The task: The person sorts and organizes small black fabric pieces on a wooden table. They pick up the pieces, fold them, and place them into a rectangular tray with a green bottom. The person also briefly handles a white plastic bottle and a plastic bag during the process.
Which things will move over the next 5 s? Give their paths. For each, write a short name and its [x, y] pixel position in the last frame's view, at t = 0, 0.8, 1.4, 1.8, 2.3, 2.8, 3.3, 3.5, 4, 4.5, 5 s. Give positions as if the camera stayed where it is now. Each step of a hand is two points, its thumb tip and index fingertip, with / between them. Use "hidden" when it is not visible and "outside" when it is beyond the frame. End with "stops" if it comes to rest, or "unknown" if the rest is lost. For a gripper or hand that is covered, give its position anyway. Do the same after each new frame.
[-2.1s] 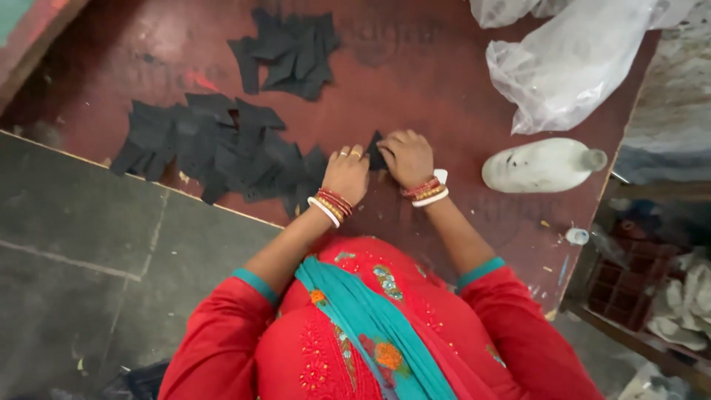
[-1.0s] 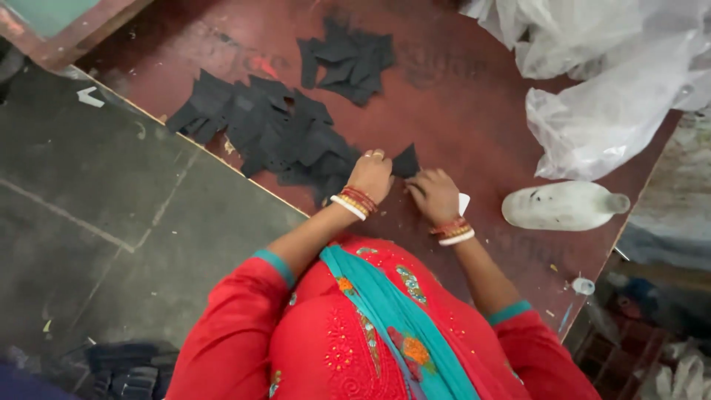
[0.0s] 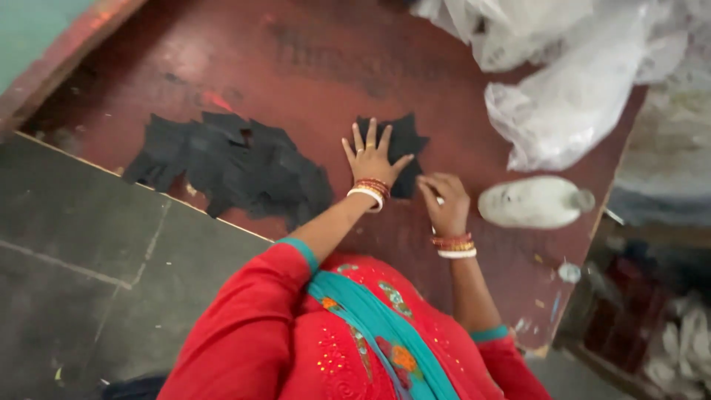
small pile of black fabric pieces: [397, 144] [400, 186] [401, 202] [397, 200] [399, 205] [399, 209] [396, 237] stops
left hand: [408, 153]/[385, 122] [382, 218]/[383, 199] [365, 220]/[356, 202] [410, 236]/[398, 226] [377, 222]/[366, 208] [384, 229]/[387, 209] [350, 252]/[359, 232] [344, 246]/[329, 222] [342, 241]/[334, 227] [326, 240]/[326, 222] [365, 252]/[361, 237]
right hand: [423, 185]/[425, 179] [413, 212]/[413, 206] [432, 234]/[431, 228] [425, 228]/[422, 222] [434, 241]/[432, 235] [425, 234]/[423, 227] [427, 232]/[426, 227] [400, 234]/[398, 228] [358, 241]/[353, 237] [420, 246]/[418, 240] [384, 246]/[381, 240]

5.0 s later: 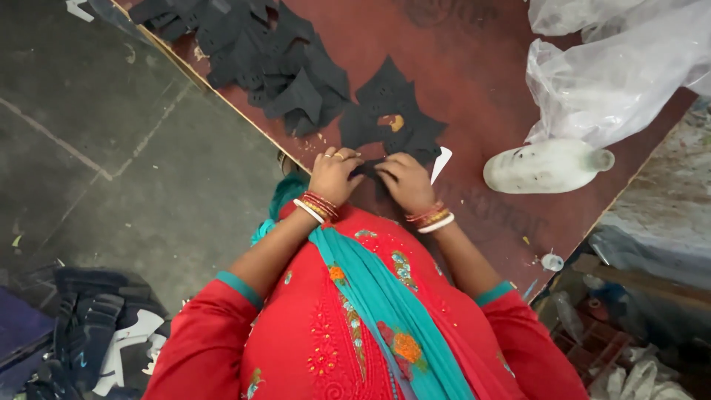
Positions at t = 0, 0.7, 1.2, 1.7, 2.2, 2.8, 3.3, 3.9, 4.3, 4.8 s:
small pile of black fabric pieces: [392, 111] [392, 111] [392, 111] [392, 111] [392, 111] [409, 151] [404, 150] hidden hidden hidden
black fabric piece: hidden [353, 137] [353, 161] [340, 165] [326, 103] hidden hidden hidden hidden hidden
left hand: [360, 179]/[360, 162] [312, 124]/[301, 106] [347, 190]/[347, 175] [339, 176]/[333, 157] [342, 131]/[325, 90] [384, 162]/[384, 143] [380, 155]/[373, 138] [353, 160]/[352, 141] [355, 157]/[352, 141] [380, 116]/[369, 100]
right hand: [381, 172]/[380, 166] [422, 185]/[421, 179] [406, 166]/[405, 161] [344, 156]/[341, 148] [428, 180]/[429, 174] [414, 157]/[413, 147] [413, 171]/[411, 164] [383, 158]/[379, 151] [377, 172]/[373, 163] [429, 172]/[430, 163]

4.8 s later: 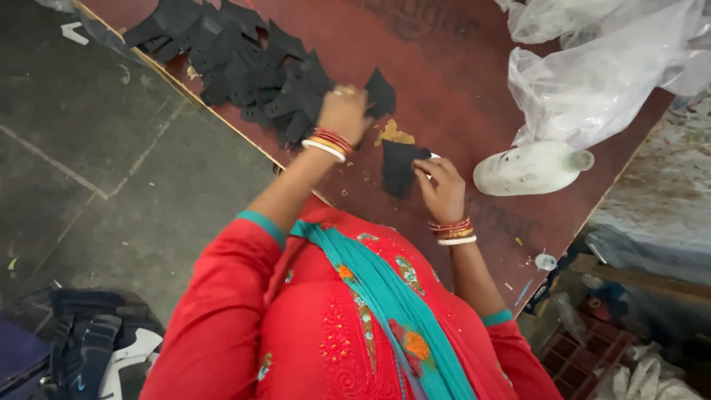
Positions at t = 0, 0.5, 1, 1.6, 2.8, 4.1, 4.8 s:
black fabric piece: [356, 129] [359, 141] [359, 147] [317, 100] hidden hidden hidden
black fabric piece: [379, 93] [401, 117] [401, 117] [401, 117] [401, 117] hidden hidden
black fabric piece: [400, 166] [400, 166] [400, 166] [400, 166] [413, 161] [377, 177] [395, 156]
left hand: [369, 117]/[358, 101] [361, 166]/[348, 154] [355, 159]/[353, 131] [329, 118]/[326, 97] [385, 175]/[397, 161] [359, 148]/[347, 136] [385, 185]/[396, 176]
right hand: [419, 170]/[419, 162] [410, 161]/[409, 153] [369, 141]/[367, 135] [427, 144]/[428, 137] [420, 178]/[419, 173] [362, 133]/[359, 128] [435, 163]/[434, 156]

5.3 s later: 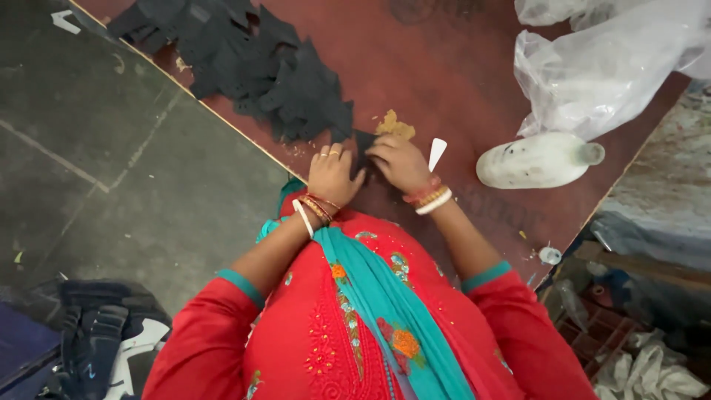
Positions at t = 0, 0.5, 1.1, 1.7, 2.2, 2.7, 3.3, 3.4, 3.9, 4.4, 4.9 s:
stack of black fabric pieces: [308, 96] [308, 96] [308, 96] [295, 87] [316, 101] [338, 100] [326, 113] [336, 115] [337, 115] [340, 107] [344, 114]
left hand: [364, 173]/[349, 152] [359, 169]/[348, 150] [361, 165]/[349, 158] [306, 126]/[257, 71] [308, 134]/[266, 62] [314, 120]/[305, 76] [299, 127]/[300, 99] [302, 125]/[306, 96] [323, 126]/[323, 90] [331, 130]/[319, 91] [333, 125]/[322, 93]
right hand: [375, 158]/[371, 151] [395, 155]/[390, 148] [394, 152]/[390, 132] [296, 60]/[304, 27] [301, 74]/[302, 70] [332, 115]/[335, 68] [325, 129]/[327, 78] [339, 130]/[345, 79] [333, 133]/[335, 84] [360, 123]/[362, 112] [354, 131]/[353, 113]

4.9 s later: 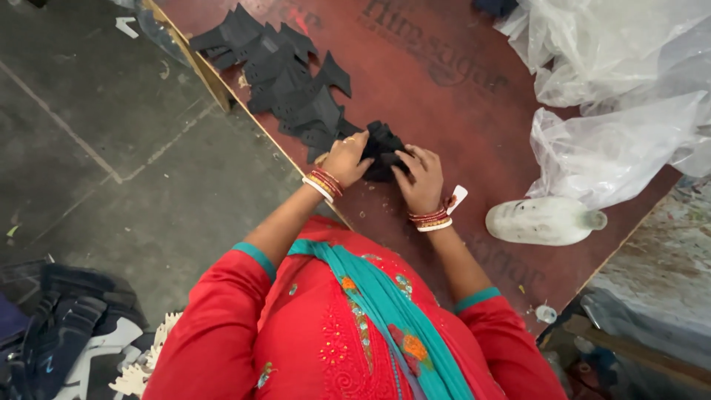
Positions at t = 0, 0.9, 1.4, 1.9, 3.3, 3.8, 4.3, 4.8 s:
stack of black fabric pieces: [382, 152] [382, 142] [383, 152] [386, 149] [402, 180] [399, 173] [399, 146] [344, 67]
black fabric piece: hidden hidden [392, 121] [436, 107] hidden hidden hidden hidden
left hand: [371, 160]/[366, 130] [373, 172]/[377, 145] [371, 166]/[374, 130] [371, 166]/[371, 125] [380, 186]/[389, 155] [385, 184]/[391, 158] [390, 170]/[389, 142] [338, 96]/[332, 58]
right hand: [395, 169]/[399, 153] [374, 167]/[365, 156] [425, 107]/[424, 102] [451, 112]/[460, 96] [396, 188]/[406, 156] [395, 174]/[397, 159] [411, 164]/[416, 152] [332, 73]/[332, 59]

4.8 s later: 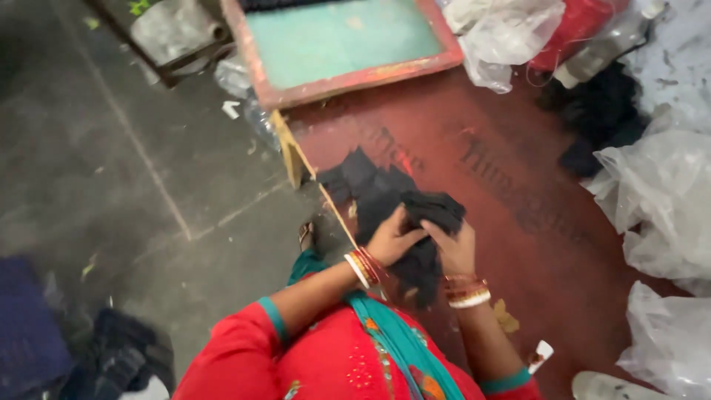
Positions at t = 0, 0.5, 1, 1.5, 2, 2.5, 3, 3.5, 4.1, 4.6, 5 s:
stack of black fabric pieces: [433, 211] [432, 23] [429, 14] hidden hidden hidden hidden hidden hidden hidden hidden
large pile of black fabric pieces: [375, 198] [375, 198] [375, 198] [375, 198] [375, 198] [375, 198] [375, 198] [403, 228] [403, 224] [411, 217] [427, 216]
black fabric piece: hidden hidden hidden hidden [443, 290] [474, 273] [434, 227] [446, 275] hidden hidden hidden
black fabric piece: [425, 213] [425, 213] [425, 213] [425, 213] [425, 213] [425, 213] [434, 230] hidden hidden hidden hidden
left hand: [426, 235]/[423, 202] [286, 182]/[283, 166] [268, 196]/[266, 183] [274, 187]/[276, 175] [378, 233]/[375, 221] [405, 272]/[411, 258] [406, 271]/[414, 241] [404, 244]/[401, 231] [427, 279]/[417, 248] [429, 260]/[422, 226] [440, 242]/[443, 226]
right hand: [428, 221]/[429, 209] [426, 29]/[439, 21] [422, 27]/[444, 13] [415, 74]/[429, 54] [452, 280]/[459, 280] [468, 284]/[484, 267] [429, 240]/[438, 218] [445, 285]/[449, 258] [419, 291]/[443, 275] [438, 277]/[464, 262] [445, 250]/[454, 242]

